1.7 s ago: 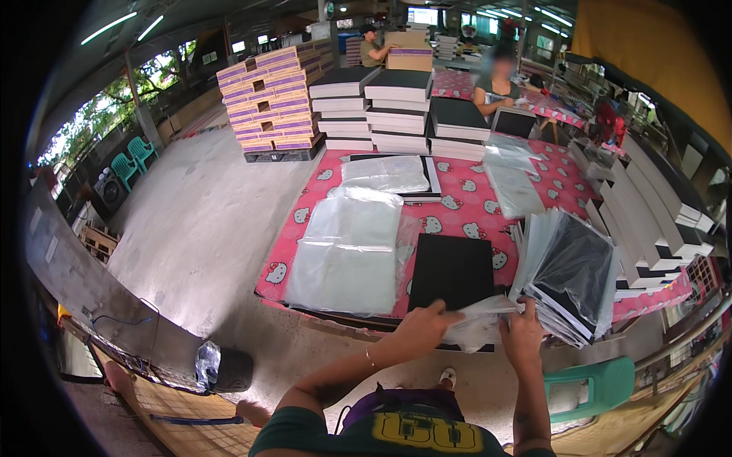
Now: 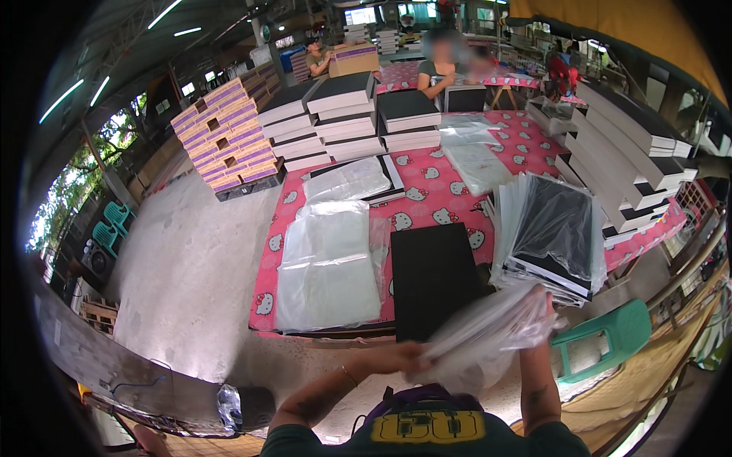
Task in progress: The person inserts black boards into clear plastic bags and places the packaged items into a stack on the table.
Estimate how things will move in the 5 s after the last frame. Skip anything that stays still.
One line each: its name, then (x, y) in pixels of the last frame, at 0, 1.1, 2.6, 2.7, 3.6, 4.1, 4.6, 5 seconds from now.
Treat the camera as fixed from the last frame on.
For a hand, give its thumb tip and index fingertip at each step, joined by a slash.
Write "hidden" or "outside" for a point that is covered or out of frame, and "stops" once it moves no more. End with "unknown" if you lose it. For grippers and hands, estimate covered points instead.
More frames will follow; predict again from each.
clear plastic bag: (486, 337) (442, 353) (464, 232) (467, 230) (560, 227) stops
black board with white back: (435, 280) (435, 280) (465, 232) (468, 230) (558, 227) stops
clear plastic bag: (328, 267) (328, 267) (328, 267) (328, 267) (351, 273) (417, 290) (424, 297) (424, 300)
left hand: (430, 351)/(425, 353) (394, 353)/(395, 340) (394, 297)/(394, 301) (395, 298)/(394, 303) (388, 297)/(388, 291) (404, 303)/(403, 307) (415, 304)/(411, 303) (410, 304)/(408, 304)
right hand: (505, 344)/(494, 324) (494, 347)/(495, 329) (501, 285)/(496, 283) (505, 285)/(500, 283) (413, 320)/(403, 315) (426, 312)/(420, 306) (431, 315)/(425, 311) (430, 322)/(436, 322)

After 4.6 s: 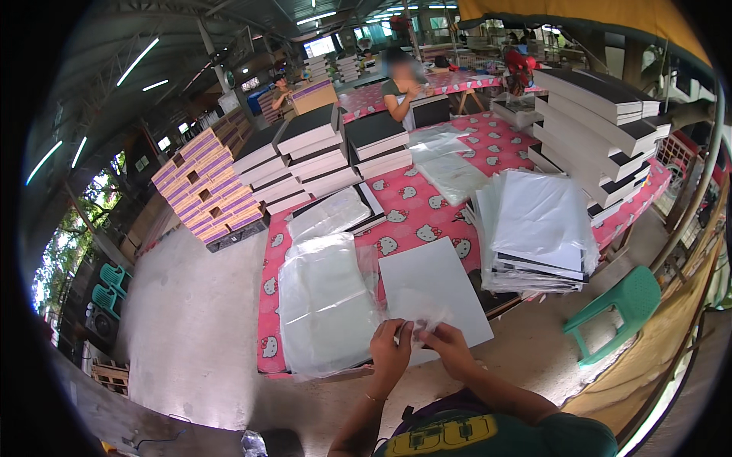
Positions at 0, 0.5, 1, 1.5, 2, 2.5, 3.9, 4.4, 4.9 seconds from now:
clear plastic bag: (416, 315) (417, 319) (394, 329) (420, 349) (438, 318) (423, 351) (448, 367) (426, 303) (414, 268)
black board with white back: (435, 297) (435, 297) (435, 297) (435, 297) (435, 297) (435, 297) (435, 322) (429, 323) (417, 287)
left hand: (408, 324)/(404, 324) (403, 325)/(401, 325) (351, 312)/(350, 313) (385, 329)/(378, 296) (379, 328)/(375, 322) (373, 341)/(395, 336) (392, 373)/(385, 358) (366, 315)/(368, 299) (339, 288)/(342, 268)
right hand: (425, 332)/(419, 329) (425, 338)/(432, 338) (440, 343)/(441, 327) (442, 373)/(431, 369) (498, 324)/(500, 317) (512, 338)/(497, 338) (503, 348)/(501, 333) (490, 283)/(480, 273) (496, 247)/(488, 233)

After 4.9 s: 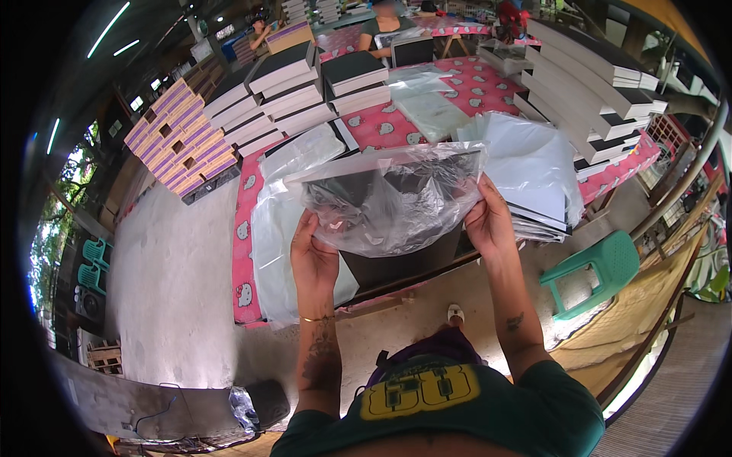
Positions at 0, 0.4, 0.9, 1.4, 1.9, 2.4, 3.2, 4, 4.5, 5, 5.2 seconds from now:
clear plastic bag: (391, 200) (407, 227) (392, 191) (394, 167) (514, 152) (525, 164) (519, 161) (498, 154) (422, 157) (372, 195) (373, 208)
black board with white back: (395, 223) (405, 245) (394, 200) (394, 170) (513, 154) (521, 166) (511, 167) (488, 160) (407, 167) (367, 204) (372, 217)
thick stack of bagged boards: (520, 179) (520, 179) (520, 179) (520, 179) (520, 179) (520, 179) (530, 174) (514, 164) (442, 144) (371, 169) (369, 176)
left hand: (311, 222)/(314, 201) (351, 265)/(352, 258) (335, 231)/(341, 229) (360, 247)/(355, 244) (452, 187)/(454, 192) (468, 189)/(467, 191) (477, 152)/(480, 161) (468, 161)/(469, 171) (380, 192)/(377, 190) (310, 228)/(302, 210) (333, 218)/(315, 198)
right hand: (481, 182)/(472, 168) (474, 230)/(465, 226) (470, 187)/(462, 182) (455, 232)/(466, 224) (561, 205)/(560, 197) (547, 232)/(567, 223) (579, 171)/(576, 179) (534, 139)/(544, 131) (481, 132)/(494, 101) (433, 170)/(437, 125) (419, 168)/(422, 139)

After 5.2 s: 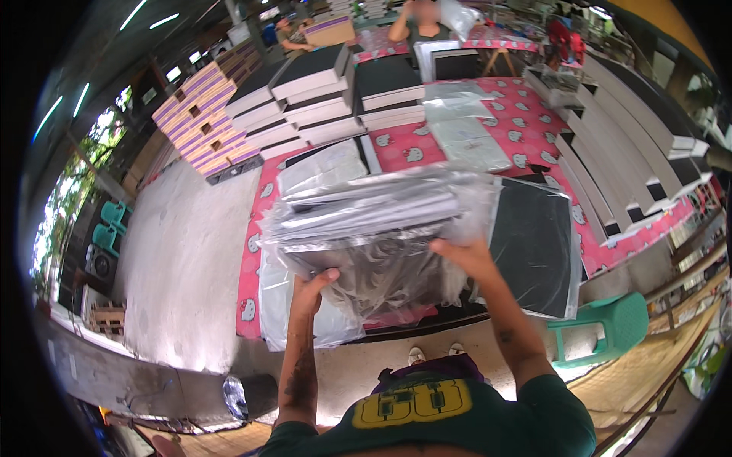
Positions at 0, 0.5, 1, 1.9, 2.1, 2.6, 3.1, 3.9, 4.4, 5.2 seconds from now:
clear plastic bag: (377, 274) (405, 258) (405, 260) (417, 254) (405, 260) (413, 266) (412, 265) (402, 273) (405, 258) (402, 245)
black board with white back: (377, 274) (405, 258) (405, 260) (417, 254) (405, 260) (413, 266) (412, 265) (402, 273) (405, 258) (402, 245)
thick stack of bagged boards: (377, 238) (400, 229) (397, 234) (421, 230) (406, 235) (411, 235) (409, 235) (399, 234) (403, 230) (399, 219)
left hand: (335, 275)/(321, 245) (343, 264)/(333, 226) (274, 91)/(283, 54) (377, 161)/(367, 147) (372, 164)/(356, 141) (373, 203)/(347, 155) (381, 226)/(355, 170) (352, 270)/(336, 238) (370, 272)/(358, 249) (359, 244)/(347, 219)
right hand: (432, 246)/(445, 201) (522, 231)/(515, 147) (427, 236)/(416, 166) (401, 206)/(404, 146) (393, 211)/(402, 163) (412, 228)/(402, 172) (412, 229)/(402, 171) (467, 238)/(460, 214) (458, 252)/(459, 232) (451, 237)/(458, 206)

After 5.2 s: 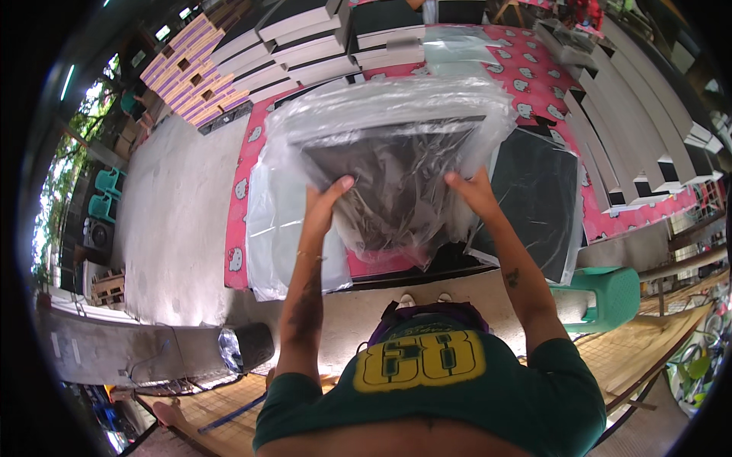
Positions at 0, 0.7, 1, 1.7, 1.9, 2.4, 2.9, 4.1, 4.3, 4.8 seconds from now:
clear plastic bag: (391, 189) (406, 194) (412, 189) (407, 181) (401, 169) (398, 165) (405, 166) (407, 188) stops
black board with white back: (391, 189) (406, 194) (411, 189) (407, 181) (401, 169) (398, 166) (405, 166) (405, 187) stops
thick stack of bagged boards: (389, 160) (406, 167) (410, 162) (409, 153) (405, 146) (399, 145) (407, 153) (406, 191) stops
thin stack of bagged boards: (532, 203) (532, 203) (532, 203) (532, 203) (532, 203) (532, 203) (532, 203) (532, 204) (539, 207) (578, 134)
left hand: (345, 187)/(333, 160) (352, 211)/(342, 187) (364, 241)/(351, 206) (364, 219)/(353, 203) (366, 218)/(351, 201) (371, 215)/(354, 199) (374, 222)/(359, 211) (495, 219)/(478, 210) (493, 217)/(482, 207) (512, 180)/(508, 167)
right hand: (446, 182)/(455, 150) (445, 213)/(452, 192) (455, 225)/(454, 200) (444, 206)/(460, 189) (446, 204)/(457, 184) (443, 199)/(459, 181) (447, 216)/(458, 203) (565, 249)/(573, 244) (571, 250)/(579, 242) (591, 220)/(606, 204)

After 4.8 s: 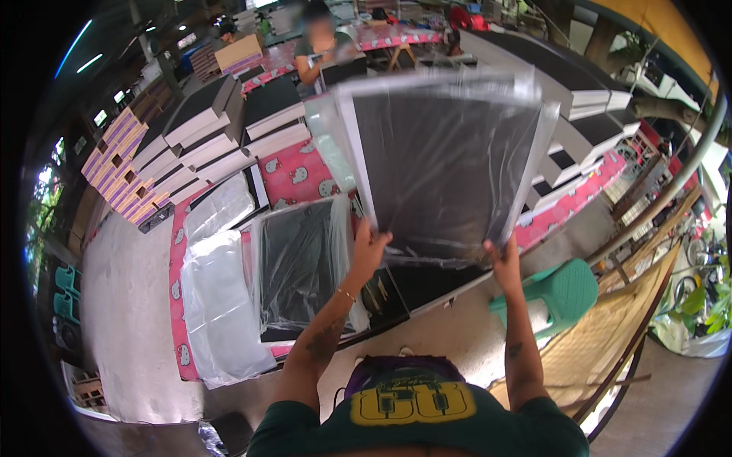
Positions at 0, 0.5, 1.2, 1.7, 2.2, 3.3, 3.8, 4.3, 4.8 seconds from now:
thick stack of bagged boards: (303, 271) (303, 271) (303, 271) (303, 271) (308, 280) (287, 241) (311, 232) (332, 237) (370, 244)
thin stack of bagged boards: (444, 169) (449, 200) (292, 238) (287, 277) (297, 276) (272, 257) (297, 272) (321, 279) (372, 283)
left hand: (389, 236)/(384, 225) (397, 243)/(391, 230) (260, 302)/(248, 287) (264, 316)/(255, 306) (263, 263)/(266, 269) (241, 267)/(246, 250) (277, 295)/(276, 277) (286, 303)/(281, 278) (188, 237)/(186, 248)
right hand: (484, 245)/(498, 223) (476, 240)/(489, 225) (353, 275)/(362, 261) (342, 301)/(355, 281) (342, 246)/(358, 250) (327, 268)/(350, 238) (343, 294)/(361, 261) (368, 296)/(379, 272) (396, 304)/(403, 295)

